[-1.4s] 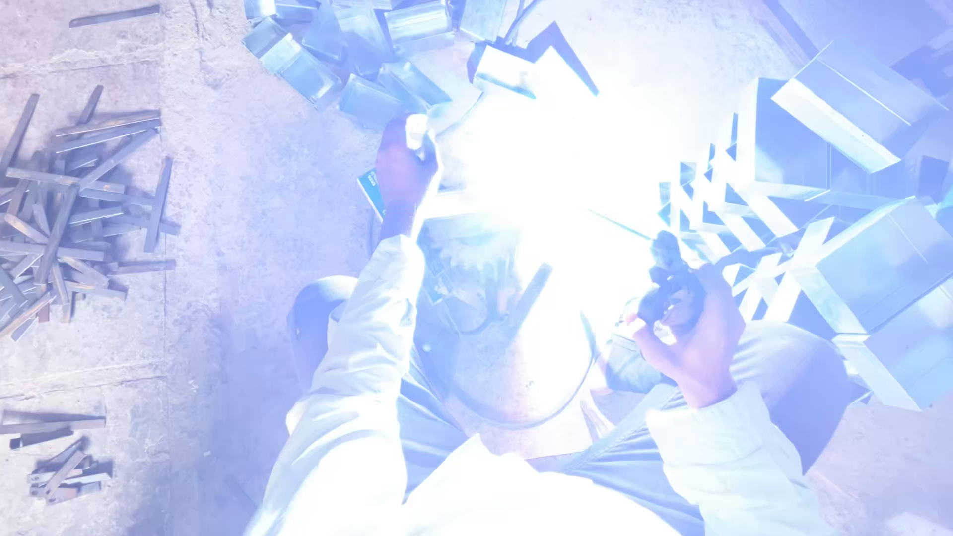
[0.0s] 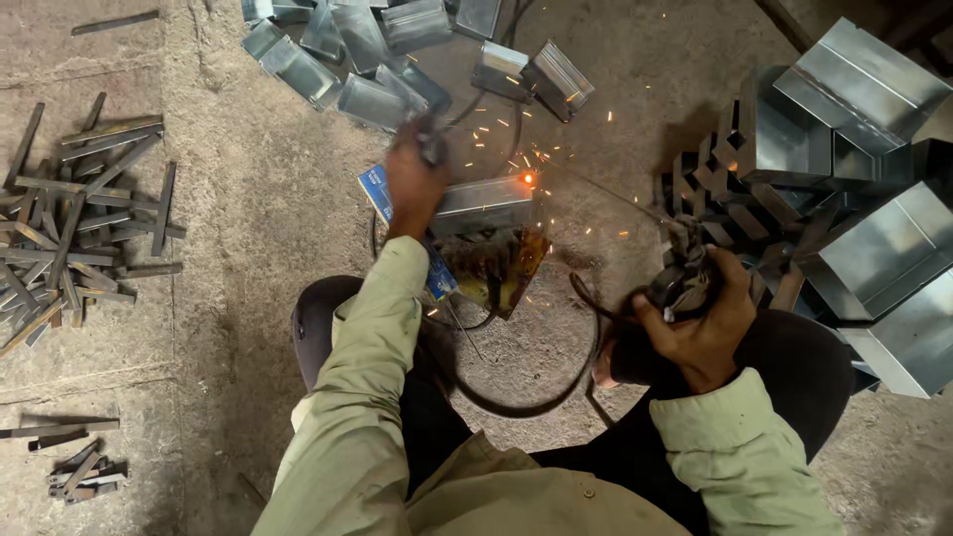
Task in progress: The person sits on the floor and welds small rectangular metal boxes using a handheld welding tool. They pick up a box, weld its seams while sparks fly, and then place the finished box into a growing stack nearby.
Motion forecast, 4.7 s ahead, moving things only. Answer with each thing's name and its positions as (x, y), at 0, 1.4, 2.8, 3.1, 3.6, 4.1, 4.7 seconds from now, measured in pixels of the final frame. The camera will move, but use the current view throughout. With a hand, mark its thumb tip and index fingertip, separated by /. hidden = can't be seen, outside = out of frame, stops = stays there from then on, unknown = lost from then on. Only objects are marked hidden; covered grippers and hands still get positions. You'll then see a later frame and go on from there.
welding electrode holder with rod: (685, 277) (639, 274) (658, 266) (672, 264) (652, 273) stops
small rectangular metal box: (482, 205) (461, 174) (461, 196) (473, 193) (476, 200) stops
left hand: (442, 144)/(428, 122) (459, 172)/(465, 179) (464, 177)/(471, 182) (484, 233)/(488, 221) (483, 191)/(494, 167) (471, 163)/(468, 133) (431, 139)/(429, 113)
right hand: (639, 294)/(710, 249) (605, 295)/(657, 244) (626, 286)/(687, 238) (631, 283)/(699, 236) (616, 293)/(677, 244) stops

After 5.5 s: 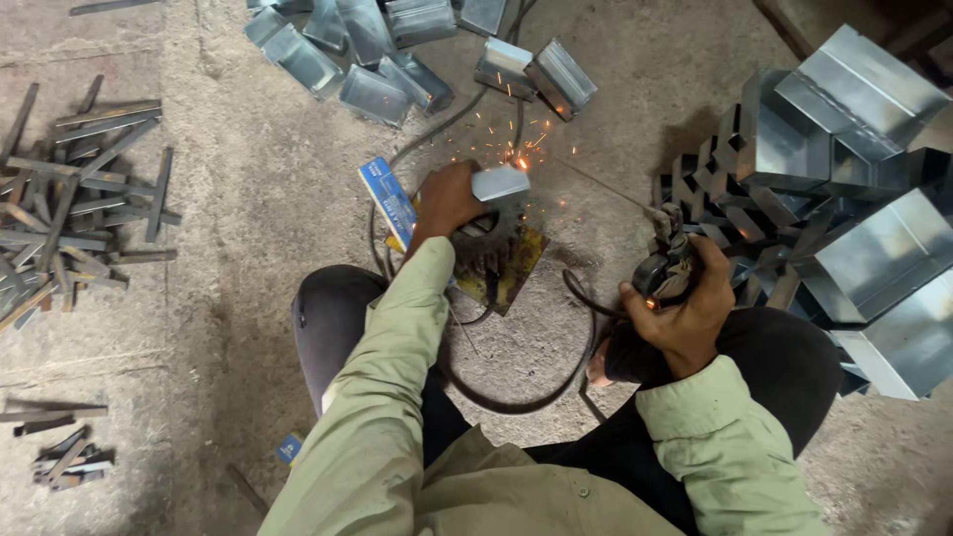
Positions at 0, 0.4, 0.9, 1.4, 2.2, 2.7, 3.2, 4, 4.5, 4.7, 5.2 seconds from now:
welding electrode holder with rod: (667, 265) (655, 267) (645, 274) (646, 273) (680, 264) (682, 263) (803, 265) (768, 270) (668, 278) (668, 271) (662, 256)
small rectangular metal box: (484, 191) (466, 168) (469, 168) (476, 168) (466, 173) outside hidden hidden hidden hidden hidden
small rectangular metal box: (861, 92) (861, 92) (861, 92) (861, 92) (861, 92) (861, 92) (861, 92) (600, 115) (488, 191) (488, 184) (492, 183)
left hand: (489, 202)/(477, 167) (464, 165)/(455, 163) (466, 162)/(468, 170) (469, 161)/(468, 165) (460, 164)/(458, 167) outside (734, 155)/(779, 119) (559, 156)/(556, 107) (477, 202)/(483, 159) (482, 191)/(483, 139) (420, 112)/(414, 87)
right hand: (629, 282)/(693, 238) (619, 289)/(679, 239) (611, 296)/(665, 244) (613, 297)/(653, 255) (638, 281)/(707, 241) (637, 280)/(717, 239) (719, 257)/(878, 271) (697, 278)/(823, 252) (628, 297)/(696, 250) (629, 288)/(694, 244) (623, 279)/(680, 233)

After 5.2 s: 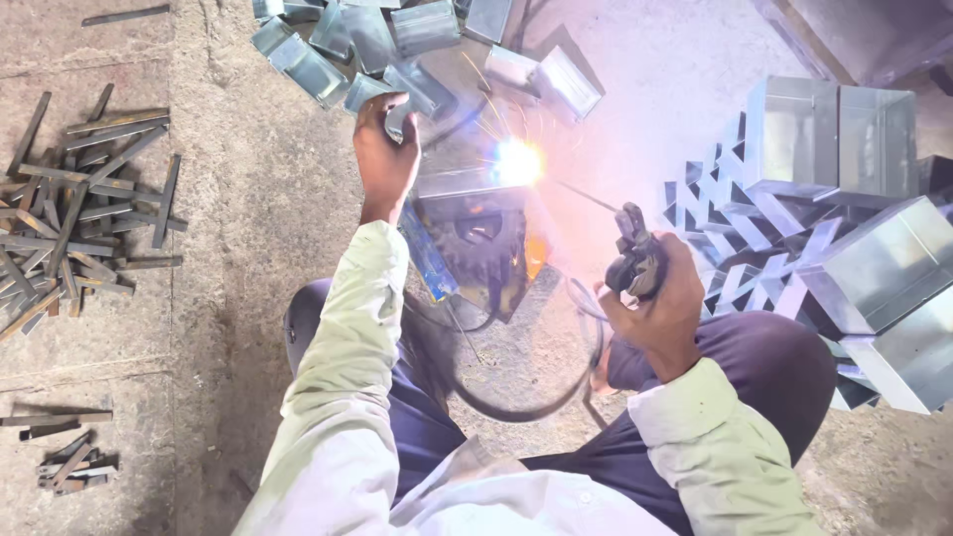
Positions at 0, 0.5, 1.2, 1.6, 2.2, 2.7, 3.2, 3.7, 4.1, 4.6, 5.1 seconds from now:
small rectangular metal box: (471, 179) (471, 179) (471, 179) (475, 189) (464, 174) (464, 175) (468, 172) (466, 173) (476, 203) stops
left hand: (405, 119)/(399, 95) (408, 119)/(407, 104) (410, 119)/(409, 103) (480, 186)/(464, 142) (460, 172)/(453, 173) (460, 172)/(459, 180) (464, 169)/(469, 178) (466, 169)/(465, 181) (481, 239)/(485, 218) (469, 195)/(490, 174) (459, 153)/(466, 129)
right hand: (601, 281)/(653, 235) (593, 278)/(647, 231) (596, 280)/(644, 236) (604, 274)/(666, 230) (595, 292)/(653, 243) (594, 289)/(644, 240) (594, 285)/(638, 244) (605, 281)/(668, 238) (612, 278)/(676, 233) (597, 284)/(656, 236) (614, 294)/(670, 245)

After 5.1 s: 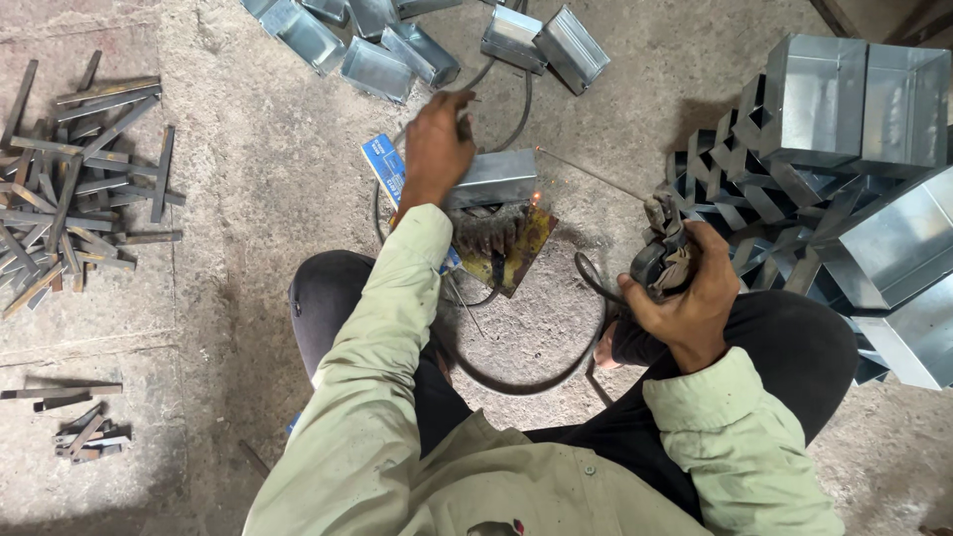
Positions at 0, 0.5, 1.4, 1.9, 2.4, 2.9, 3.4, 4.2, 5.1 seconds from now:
welding electrode holder with rod: (666, 250) (660, 249) (679, 243) (676, 243) (651, 246) (625, 230) (658, 218) (659, 218) (631, 226)
small rectangular metal box: (484, 177) (484, 177) (484, 177) (483, 146) (466, 144) stops
left hand: (464, 121)/(472, 95) (423, 82)/(424, 68) (370, 60)/(358, 38) (487, 168)/(471, 139) (460, 141)/(459, 147) (463, 140)/(471, 146) stops
right hand: (627, 273)/(690, 223) (624, 273)/(683, 224) (639, 264)/(712, 218) (635, 263)/(707, 215) (614, 268)/(675, 220) (590, 256)/(644, 203) (617, 227)/(682, 191) (618, 236)/(678, 188) (601, 251)/(650, 196)

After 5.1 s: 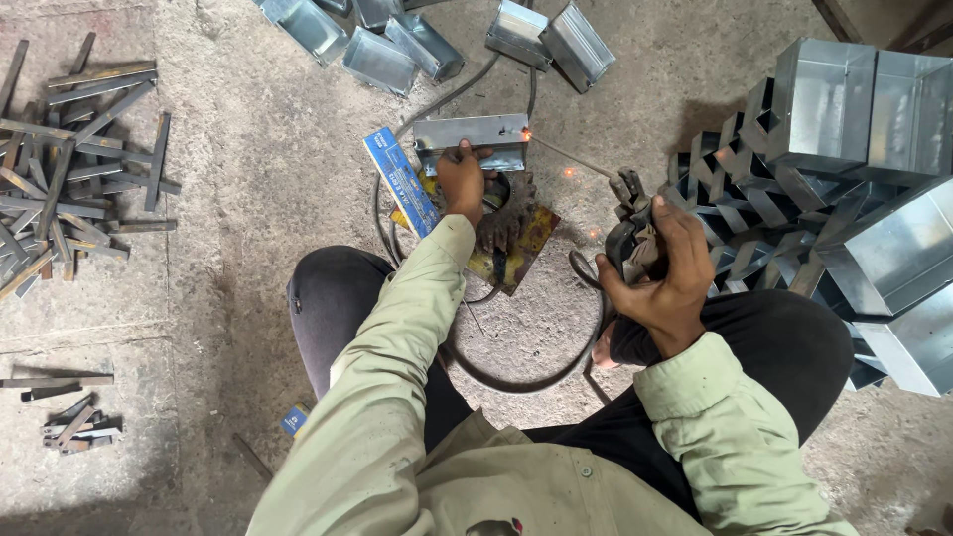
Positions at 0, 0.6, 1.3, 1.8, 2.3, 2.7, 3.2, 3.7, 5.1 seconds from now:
welding electrode holder with rod: (636, 231) (637, 226) (684, 216) (740, 224) (793, 231) (801, 250) (706, 253) (653, 257) (636, 247)
small rectangular metal box: (471, 143) (471, 142) (466, 139) (446, 162) hidden hidden hidden hidden hidden
small rectangular metal box: (826, 103) (826, 103) (826, 103) (826, 103) (826, 103) (816, 118) (482, 202) (483, 192) (473, 183)
left hand: (464, 139)/(474, 148) (465, 137)/(476, 142) (461, 133)/(467, 140) (445, 137)/(443, 142) (634, 113)/(667, 81) (754, 121)/(762, 123) (496, 219)/(497, 173) (496, 193)/(493, 131) (413, 122)/(412, 107)
right hand: (604, 255)/(656, 201) (604, 254)/(654, 203) (635, 235)/(717, 194) (681, 232)/(781, 202) (707, 229)/(852, 231) (708, 242)/(860, 252) (643, 265)/(756, 234) (616, 279)/(677, 231) (603, 268)/(659, 217)

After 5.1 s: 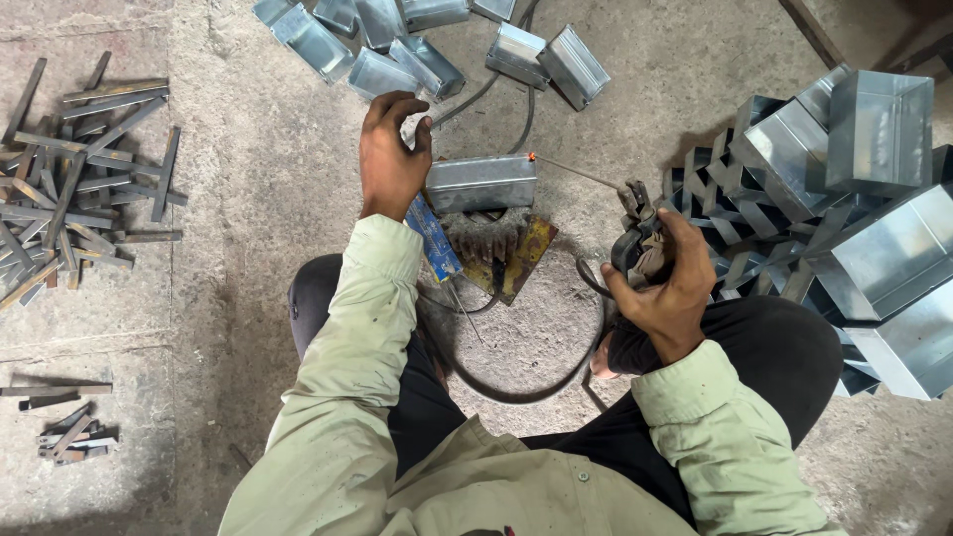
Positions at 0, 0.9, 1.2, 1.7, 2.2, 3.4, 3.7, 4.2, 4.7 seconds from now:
welding electrode holder with rod: (642, 241) (658, 239) (666, 240) (656, 251) (627, 252) (644, 244) (659, 245) (657, 246) (650, 254)
small rectangular metal box: (481, 183) (481, 183) (486, 179) (471, 151) (467, 150) (468, 157) (472, 173) (480, 192) (485, 188)
left hand: (424, 123)/(424, 109) (425, 115)/(417, 94) (502, 196)/(494, 142) (464, 147)/(455, 141) (459, 149)/(460, 156) (460, 149)/(453, 148) (491, 160)/(490, 159) (485, 178)/(501, 162) (463, 144)/(474, 109)
right hand: (610, 263)/(664, 211) (620, 258)/(682, 211) (626, 259)/(692, 212) (619, 274)/(679, 226) (596, 275)/(645, 223) (610, 268)/(668, 220) (620, 268)/(682, 220) (617, 269)/(681, 220) (618, 277)/(672, 226)

